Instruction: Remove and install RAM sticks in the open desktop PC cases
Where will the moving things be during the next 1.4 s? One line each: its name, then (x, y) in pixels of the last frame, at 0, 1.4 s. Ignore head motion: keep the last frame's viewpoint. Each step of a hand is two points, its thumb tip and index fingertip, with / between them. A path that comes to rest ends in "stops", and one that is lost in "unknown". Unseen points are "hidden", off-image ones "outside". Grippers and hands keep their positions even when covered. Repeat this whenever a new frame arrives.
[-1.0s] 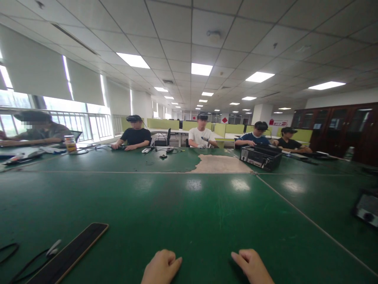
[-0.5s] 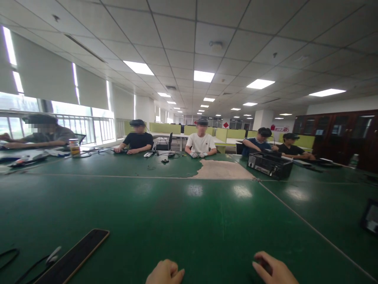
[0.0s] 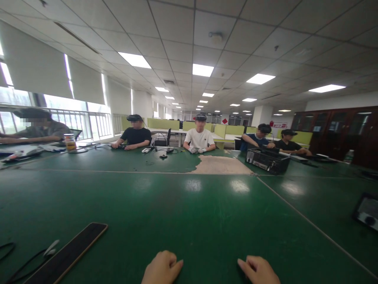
black PC case with perforated panel: (368, 211) (279, 212)
right hand: (238, 260)/(246, 277) (265, 210)/(264, 206)

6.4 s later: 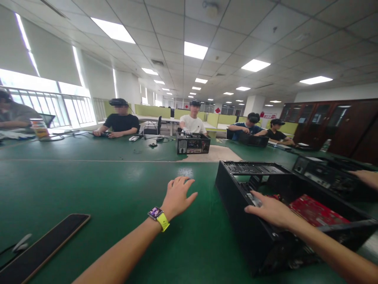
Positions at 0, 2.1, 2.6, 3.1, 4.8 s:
black PC case with red card: (286, 213) (205, 237) (205, 237) (202, 194) hidden
right hand: (247, 206)/(252, 192) (212, 229)/(210, 220) (240, 277)/(227, 252) (214, 202)/(210, 191) (298, 195)/(308, 195)

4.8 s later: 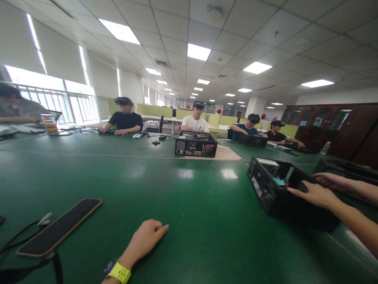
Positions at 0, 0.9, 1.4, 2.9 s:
black PC case with teal fan: (289, 192) (212, 210) (199, 222) (196, 188)
left hand: (170, 225)/(155, 235) (153, 235)/(158, 230) (190, 201)/(188, 205) (194, 195)/(193, 183)
right hand: (290, 186)/(300, 187) (230, 204)/(243, 220) (206, 253)/(201, 252) (206, 183)/(205, 182)

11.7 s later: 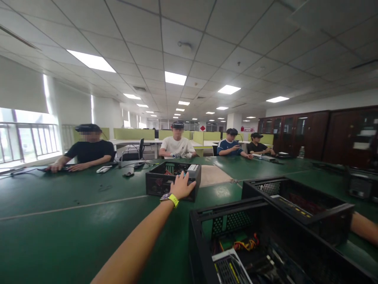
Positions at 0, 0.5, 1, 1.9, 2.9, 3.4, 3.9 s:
black PC case with perforated panel: (260, 248) (273, 264) (264, 274) outside stops
green RAM stick: hidden hidden (318, 280) (194, 216) hidden hidden hidden
left hand: (195, 186)/(189, 176) outside outside (198, 225)/(196, 228) (201, 268)/(193, 268) (201, 266)/(201, 254) (192, 275)/(192, 270)

